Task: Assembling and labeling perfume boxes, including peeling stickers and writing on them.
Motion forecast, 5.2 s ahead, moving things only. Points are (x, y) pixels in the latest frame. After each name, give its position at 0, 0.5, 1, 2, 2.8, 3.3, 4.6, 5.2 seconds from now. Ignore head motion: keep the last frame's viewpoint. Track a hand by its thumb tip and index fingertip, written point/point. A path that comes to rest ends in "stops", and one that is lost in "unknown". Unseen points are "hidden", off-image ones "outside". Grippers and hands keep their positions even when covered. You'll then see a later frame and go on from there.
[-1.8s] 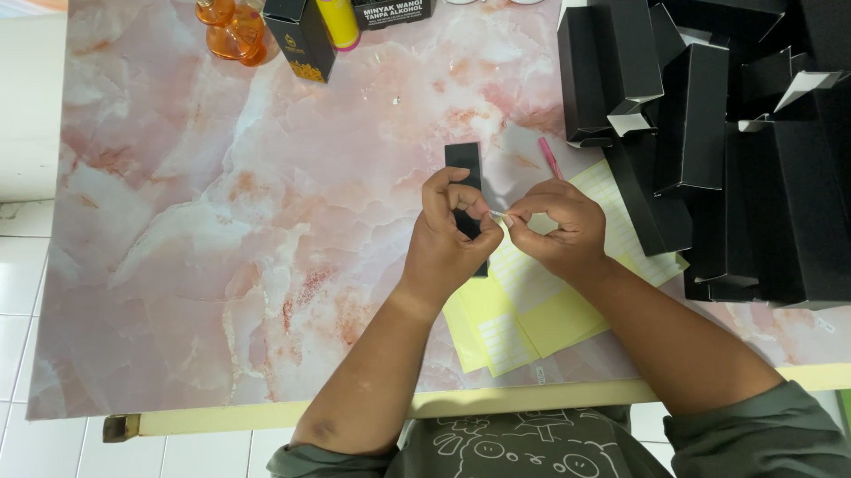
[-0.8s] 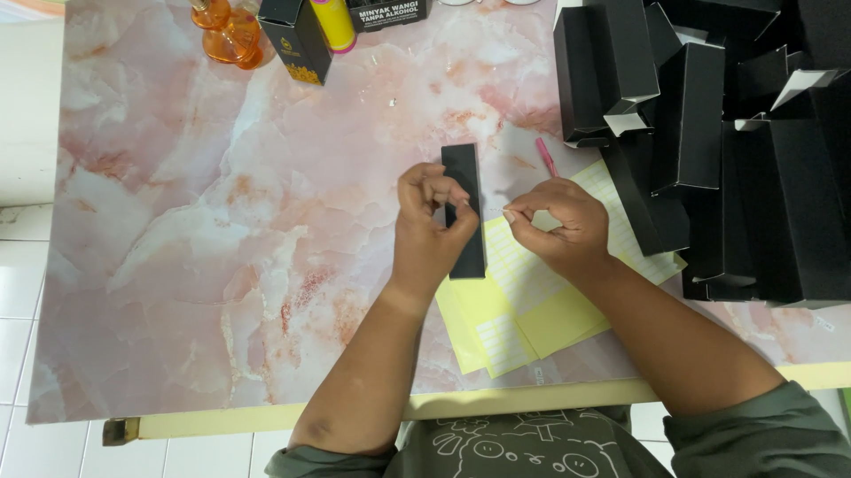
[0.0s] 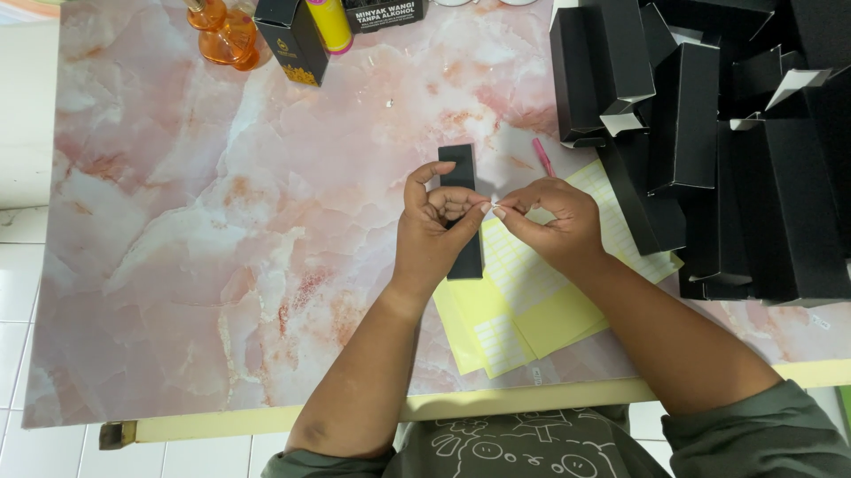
long black perfume box: (460, 211) (460, 211) (478, 159) (464, 193) (456, 178) (444, 175) (458, 182) (449, 177)
small white sticker: (493, 206) (466, 186) (490, 155) (552, 168) (543, 150) (520, 214) (509, 234) hidden
left hand: (487, 208)/(451, 166) (429, 169)/(392, 133) (461, 183)/(410, 131) (412, 161)/(411, 157) (457, 192)/(376, 136) (460, 182)/(452, 159) (474, 183)/(457, 169) (473, 190)/(450, 167)
right hand: (506, 207)/(504, 201) (450, 310)/(469, 192) (479, 243)/(496, 158) (506, 243)/(564, 163) (522, 219)/(553, 159) (531, 214)/(547, 179) (515, 231)/(519, 228) (515, 225)/(525, 215)

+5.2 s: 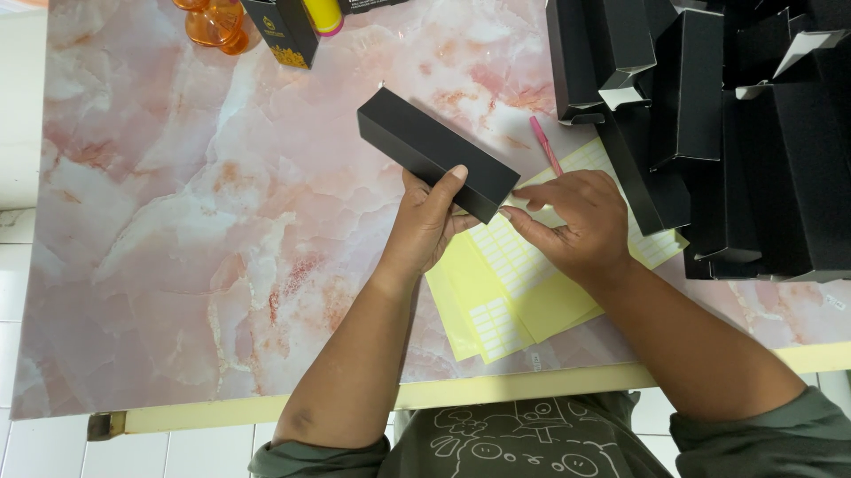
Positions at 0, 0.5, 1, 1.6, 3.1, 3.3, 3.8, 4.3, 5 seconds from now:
long black perfume box: (437, 155) (451, 145) (481, 199) (517, 181) (510, 228) (505, 214) (509, 216) (516, 213) (442, 202)
small white sticker: hidden hidden hidden hidden hidden hidden (516, 295) (492, 290) (397, 285)
left hand: (462, 167)/(440, 147) (467, 184)/(454, 152) (469, 189)/(446, 145) (476, 213)/(460, 171) (451, 165)/(471, 143) (461, 170)/(455, 140) (467, 169)/(469, 157) (403, 152)/(439, 143) (408, 295)/(351, 253)
right hand: (506, 204)/(517, 193) (532, 196)/(546, 172) (502, 224)/(492, 191) (584, 147)/(544, 123) (497, 210)/(476, 196) (494, 194)/(484, 164) (505, 196)/(508, 149) (538, 153)/(540, 135) (478, 142)/(472, 122)

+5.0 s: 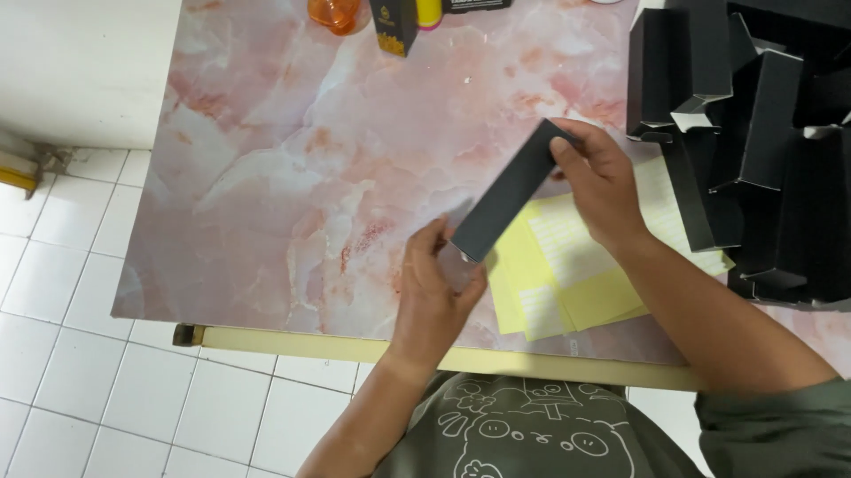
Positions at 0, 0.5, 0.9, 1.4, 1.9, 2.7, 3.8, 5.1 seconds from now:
long black perfume box: (512, 190) (368, 144) (339, 139) (340, 147) stops
long black perfume box: (758, 122) (758, 122) (758, 122) (758, 122) (758, 122) (758, 122) (749, 125) (564, 197)
small white sticker: (463, 255) (343, 206) (325, 195) (328, 202) stops
left hand: (475, 263)/(438, 217) (367, 215)/(303, 190) (344, 199)/(287, 186) (352, 205)/(290, 189) (357, 207)/(287, 192) (531, 228)/(547, 217) (802, 55)/(786, 20) (534, 191)/(515, 170)
right hand: (557, 141)/(554, 123) (395, 96)/(395, 66) (358, 115)/(361, 72) (367, 127)/(358, 73) (368, 130)/(370, 66) (533, 81)/(519, 47) (689, 219)/(743, 173) (603, 185)/(615, 174)

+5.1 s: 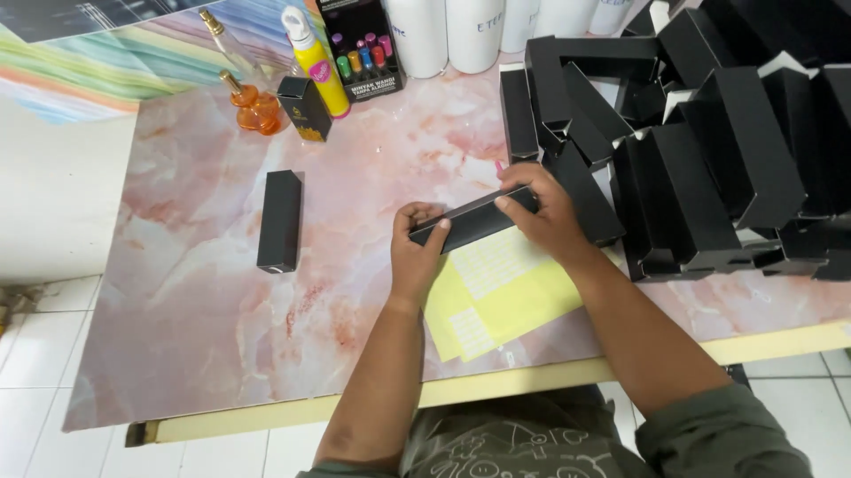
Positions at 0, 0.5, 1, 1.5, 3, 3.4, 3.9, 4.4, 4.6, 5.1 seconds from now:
long black perfume box: (475, 219) (476, 210) (471, 208) (468, 212) (476, 215) (468, 202) (472, 212) (479, 208) (466, 218) (468, 215)
left hand: (446, 219)/(428, 205) (458, 214)/(449, 205) (462, 230)/(454, 218) (453, 222)/(425, 183) (469, 233)/(439, 214) (431, 206)/(430, 201) (457, 220)/(433, 194) (419, 204)/(414, 175) (439, 205)/(433, 209) (449, 219)/(437, 186)
right hand: (497, 201)/(503, 189) (499, 207)/(498, 195) (503, 218)/(505, 209) (508, 203)/(507, 191) (511, 199)/(509, 196) (509, 214)/(529, 151) (489, 224)/(496, 191) (502, 205)/(510, 192) (497, 230)/(506, 178) (489, 227)/(497, 208)

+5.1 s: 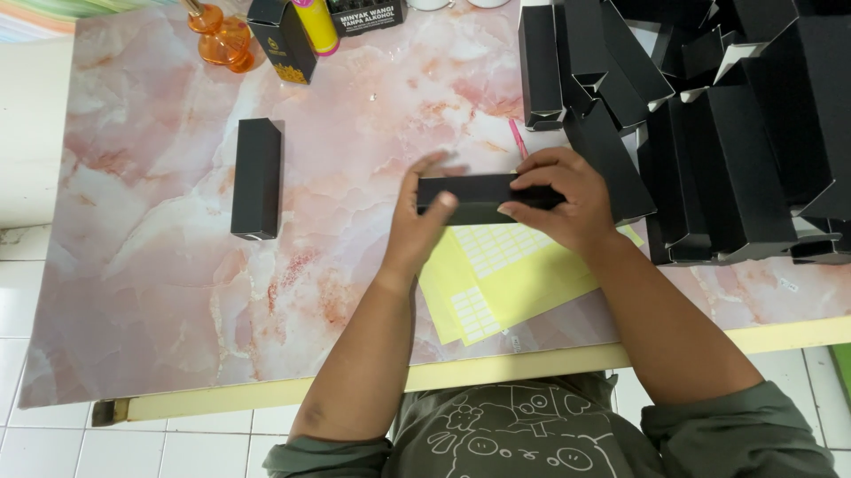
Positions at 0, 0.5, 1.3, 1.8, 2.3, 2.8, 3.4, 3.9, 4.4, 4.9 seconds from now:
long black perfume box: (489, 198) (496, 191) (466, 171) (510, 172) (501, 172) (502, 171) (492, 182) (497, 179) (496, 190) (495, 186)
left hand: (459, 195)/(445, 153) (449, 210)/(438, 157) (458, 200)/(406, 154) (476, 201)/(475, 178) (472, 205)/(453, 172) (465, 220)/(454, 175) (473, 187)/(467, 176) (477, 198)/(466, 207) (482, 213)/(434, 157) (491, 209)/(468, 159)
right hand: (502, 204)/(514, 182) (514, 198)/(532, 161) (508, 196)/(524, 144) (494, 223)/(535, 138) (494, 220)/(542, 128) (496, 217)/(538, 126) (489, 232)/(508, 148) (493, 230)/(514, 152) (492, 239)/(499, 162) (497, 228)/(490, 171)

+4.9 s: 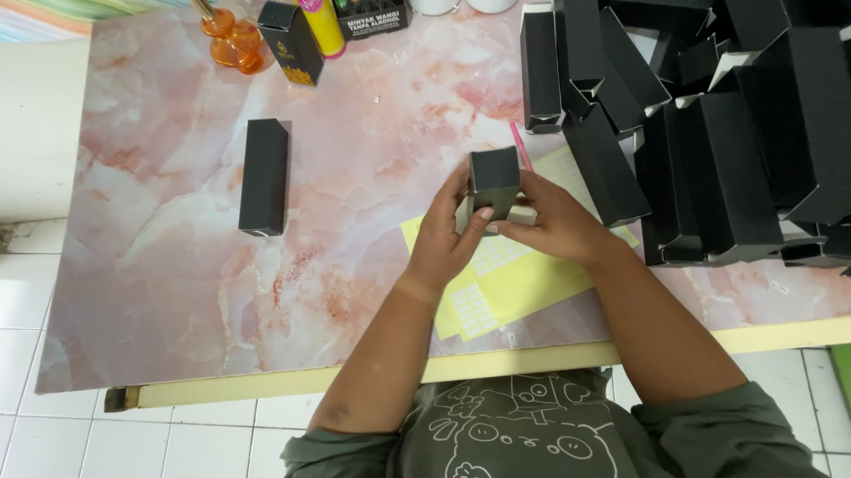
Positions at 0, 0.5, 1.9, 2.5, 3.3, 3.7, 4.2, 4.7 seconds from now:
long black perfume box: (493, 186) (501, 190) (502, 169) (506, 167) (506, 165) (509, 166) stops
left hand: (490, 207)/(468, 159) (500, 220)/(474, 163) (472, 206)/(466, 175) (476, 216)/(471, 177) (471, 214)/(474, 186) (485, 202)/(479, 185) (485, 201)/(478, 202) (482, 216)/(472, 219)
right hand: (495, 226)/(489, 171) (511, 211)/(521, 217) (500, 210)/(517, 140) (503, 212)/(506, 153) (500, 218)/(500, 172) (502, 218)/(498, 178) (499, 222)/(495, 191) (505, 222)/(499, 191)

